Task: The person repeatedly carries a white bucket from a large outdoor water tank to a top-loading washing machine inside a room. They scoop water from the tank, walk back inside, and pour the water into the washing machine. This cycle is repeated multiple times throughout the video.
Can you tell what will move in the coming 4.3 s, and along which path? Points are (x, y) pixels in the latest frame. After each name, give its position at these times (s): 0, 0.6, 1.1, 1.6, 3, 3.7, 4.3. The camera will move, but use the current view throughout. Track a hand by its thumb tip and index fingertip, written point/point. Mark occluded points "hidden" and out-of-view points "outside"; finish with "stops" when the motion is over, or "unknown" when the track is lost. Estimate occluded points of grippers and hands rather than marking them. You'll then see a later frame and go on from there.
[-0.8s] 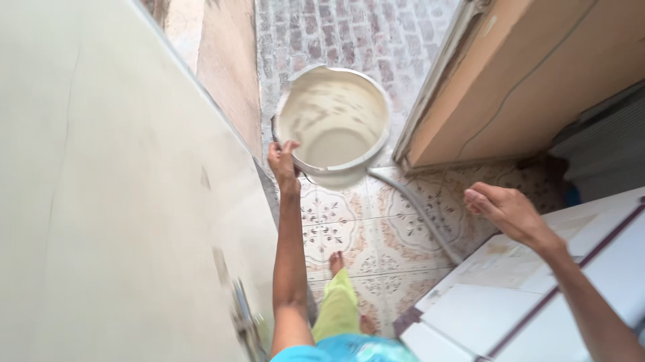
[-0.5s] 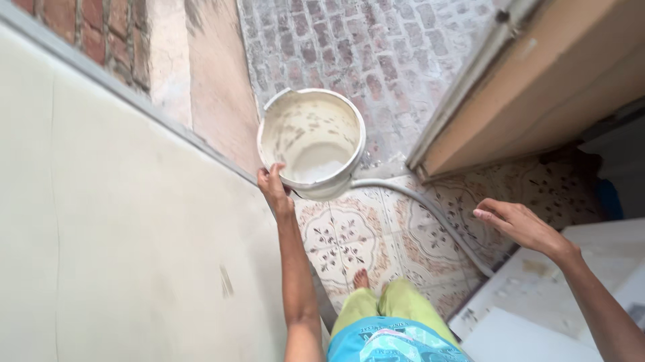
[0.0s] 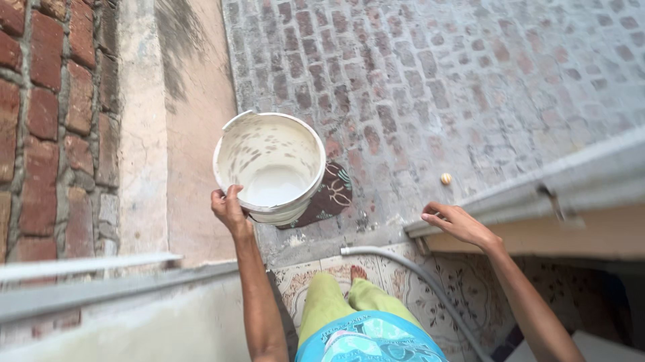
white plastic bucket: (270, 168) (250, 30) outside outside outside outside outside
left hand: (237, 187)/(230, 191) (225, 38)/(217, 40) outside outside outside outside outside
right hand: (424, 216)/(425, 214) (357, 6)/(350, 20) outside outside outside outside outside

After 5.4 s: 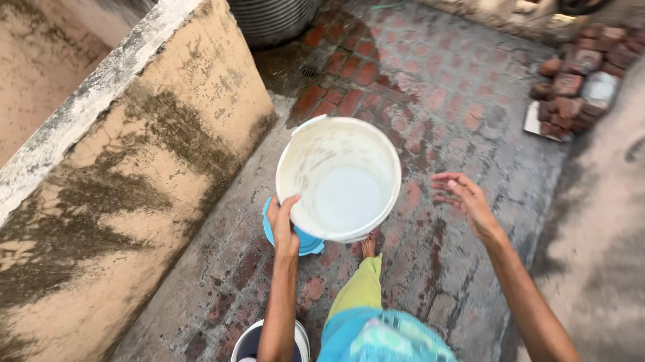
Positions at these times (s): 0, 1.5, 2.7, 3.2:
white plastic bucket: (339, 179) outside outside outside
left hand: (297, 201)/(293, 193) outside outside outside
right hand: (455, 184)/(441, 180) outside outside outside

